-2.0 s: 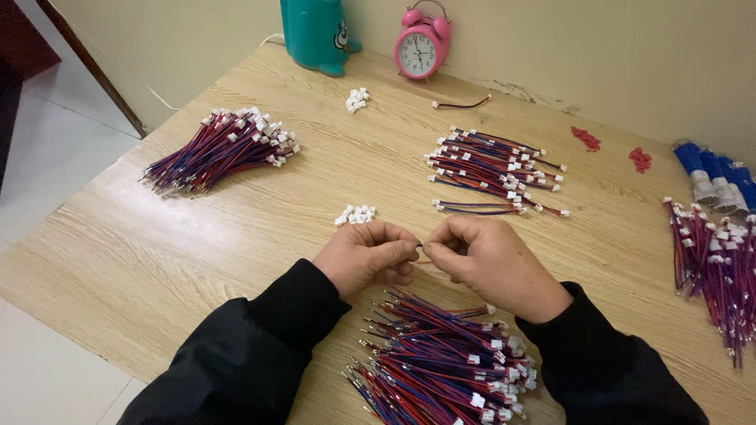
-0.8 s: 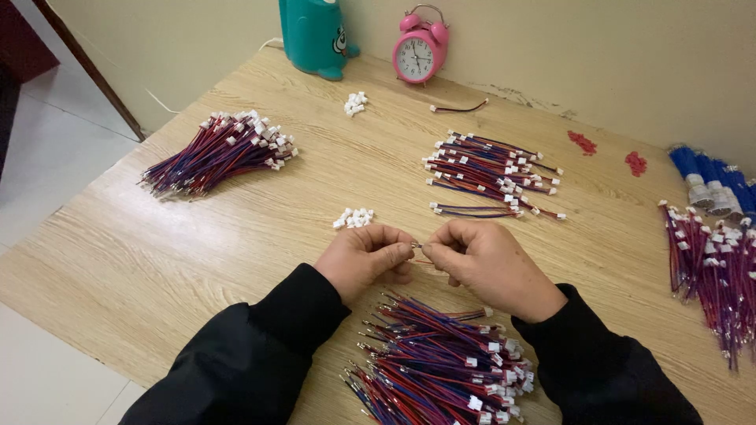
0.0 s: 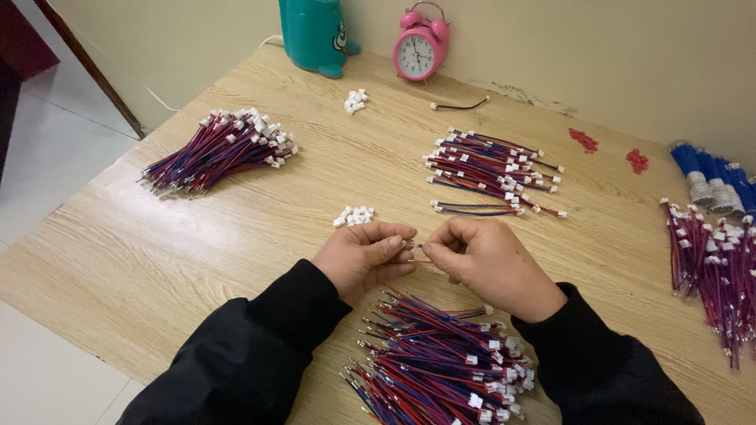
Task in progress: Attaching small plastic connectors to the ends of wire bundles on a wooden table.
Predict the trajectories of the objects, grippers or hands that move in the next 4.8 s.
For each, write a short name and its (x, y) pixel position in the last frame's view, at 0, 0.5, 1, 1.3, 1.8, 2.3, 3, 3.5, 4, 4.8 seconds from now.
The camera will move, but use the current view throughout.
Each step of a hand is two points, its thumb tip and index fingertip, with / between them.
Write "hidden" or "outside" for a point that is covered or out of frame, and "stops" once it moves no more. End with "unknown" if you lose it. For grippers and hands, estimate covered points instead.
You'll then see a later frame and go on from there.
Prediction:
red and blue wire pair: (428, 254) (427, 252) (427, 253) (428, 253) (429, 255) (427, 257) (435, 250) (457, 246) (453, 244) (451, 245)
small white plastic connector: (406, 244) (408, 242) (407, 243) (409, 244) (410, 244) (413, 246) (435, 243) (450, 241) stops
left hand: (401, 242)/(410, 235) (404, 242)/(410, 235) (407, 243)/(410, 235) (407, 247)/(411, 233) (408, 246)/(409, 227) (411, 249)/(410, 230) (421, 241)/(420, 236) (447, 242)/(447, 236) (443, 241)/(444, 237) (443, 241)/(441, 239)
right hand: (430, 252)/(431, 254) (428, 250)/(429, 253) (430, 251)/(429, 252) (427, 251)/(432, 252) (432, 253)/(432, 257) (429, 260)/(430, 259) (434, 248)/(435, 249) (458, 242)/(458, 242) (456, 243)/(451, 244) (453, 245)/(451, 244)

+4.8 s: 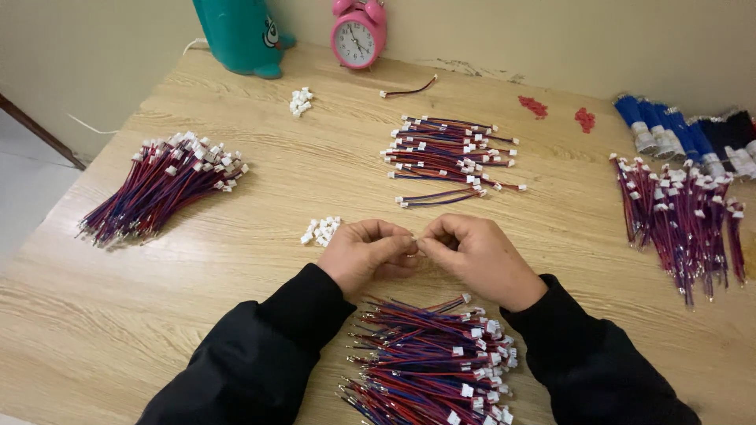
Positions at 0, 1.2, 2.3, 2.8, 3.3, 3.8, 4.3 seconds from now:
left hand: (412, 241)/(410, 238) (406, 239)/(410, 241) (381, 218)/(382, 220) (412, 239)/(413, 236) (410, 239)/(414, 240) (406, 236)/(410, 237) (399, 229)/(405, 227)
right hand: (422, 245)/(420, 243) (422, 248)/(420, 248) (437, 240)/(436, 241) (426, 245)/(425, 243) (433, 227)/(430, 229) (424, 239)/(425, 235) (422, 244)/(421, 241)

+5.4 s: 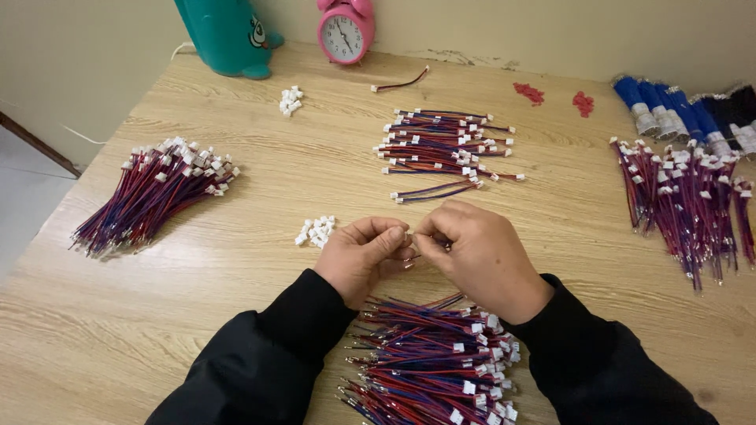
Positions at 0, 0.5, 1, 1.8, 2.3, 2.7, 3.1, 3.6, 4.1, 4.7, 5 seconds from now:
red and blue wire pair: (425, 240) (419, 235) (413, 230) stops
right hand: (416, 238)/(421, 242) (404, 237)/(397, 238) (406, 247)/(406, 246) (420, 234)/(425, 240) (419, 233)/(425, 237) stops

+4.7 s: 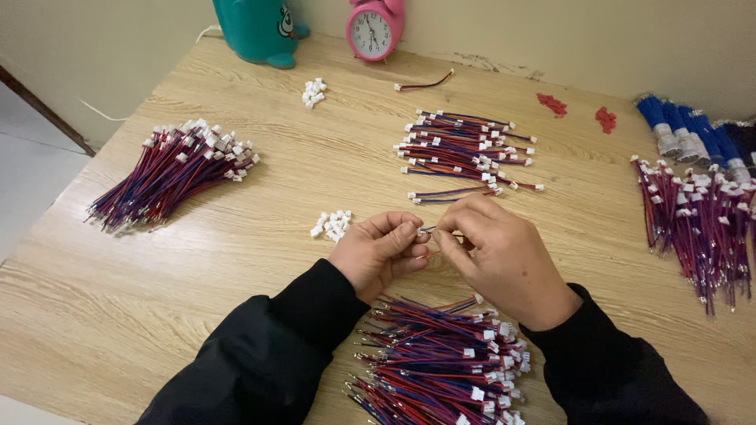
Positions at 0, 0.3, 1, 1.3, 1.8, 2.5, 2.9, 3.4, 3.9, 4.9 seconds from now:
red and blue wire pair: (433, 230) (433, 233) (431, 224) (431, 221) (438, 202) (441, 210) (442, 213) (442, 216) (439, 217) (456, 203)
small white plastic connector: (419, 231) (422, 234) (414, 224) (417, 221) (424, 201) (425, 211) (426, 212) (426, 215) (430, 214) (421, 204)
left hand: (413, 226)/(419, 225) (416, 227)/(420, 225) (408, 218)/(414, 217) (409, 215)/(415, 216) (417, 197)/(423, 195) (417, 209)/(424, 206) (420, 211)/(426, 208) (419, 212)/(424, 209) (422, 214)/(427, 210) (458, 290)/(457, 272)
right hand: (436, 231)/(441, 239) (436, 233)/(441, 239) (432, 240)/(426, 235) (428, 236)/(432, 229) (448, 214)/(451, 213) (451, 223)/(450, 224) (453, 226)/(454, 229) (453, 225)/(458, 229) (446, 226)/(450, 229) (476, 307)/(475, 298)

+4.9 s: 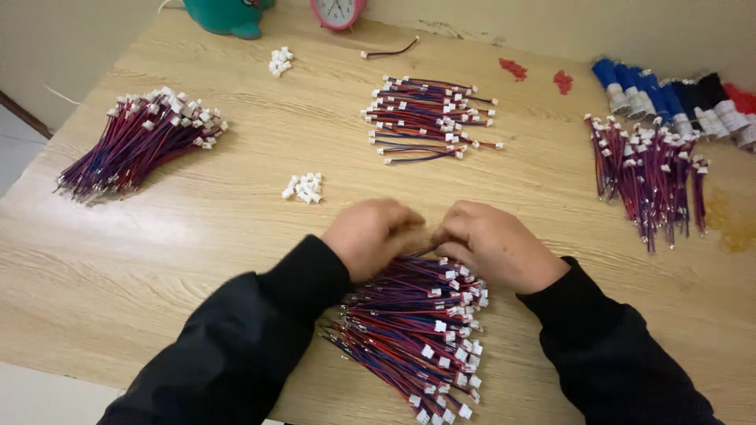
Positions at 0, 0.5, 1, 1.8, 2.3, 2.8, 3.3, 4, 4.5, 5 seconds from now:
red and blue wire pair: (428, 250) (476, 178) (444, 203) (425, 198) (406, 183) (403, 177) (399, 175) (395, 173) (389, 181) (382, 195)
left hand: (422, 236)/(422, 221) (407, 260)/(404, 249) (436, 206)/(435, 202) (389, 197)/(393, 199) (383, 173)/(391, 183) (382, 174)/(387, 180) (382, 172)/(385, 177) (378, 173)/(379, 172) (378, 174)/(380, 173) (309, 175)/(309, 166)
right hand: (439, 250)/(438, 244) (510, 196)/(503, 183) (456, 211)/(449, 187) (448, 188)/(449, 169) (415, 179)/(420, 190) (415, 174)/(414, 182) (412, 174)/(409, 177) (402, 174)/(397, 162) (392, 181)/(388, 180) (383, 190)/(380, 191)

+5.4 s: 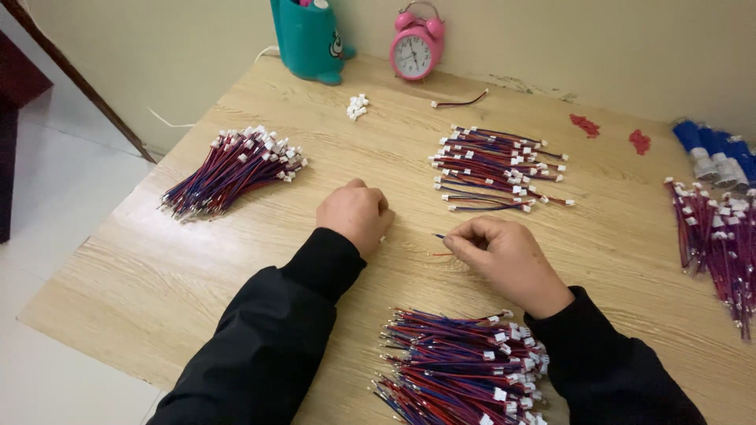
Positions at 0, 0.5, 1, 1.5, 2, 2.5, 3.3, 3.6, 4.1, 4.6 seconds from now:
red and blue wire pair: (449, 246) (461, 238) (463, 235) (462, 237) stops
left hand: (388, 216)/(381, 213) (437, 213)/(440, 210) (446, 224)/(447, 221) (447, 225)/(449, 225) (439, 223)/(446, 216) (443, 226)/(453, 226) (450, 233)/(452, 231) (449, 230)/(451, 229) (444, 227)/(450, 225) (442, 227)/(451, 224)
right hand: (450, 243)/(447, 239) (463, 236)/(461, 235) (468, 230)/(464, 230) (465, 234)/(465, 231) (473, 233)/(472, 233) (473, 238)/(472, 237) (474, 237)/(471, 237) (471, 233)/(466, 233) (471, 233)/(470, 233) (467, 238)/(470, 238)

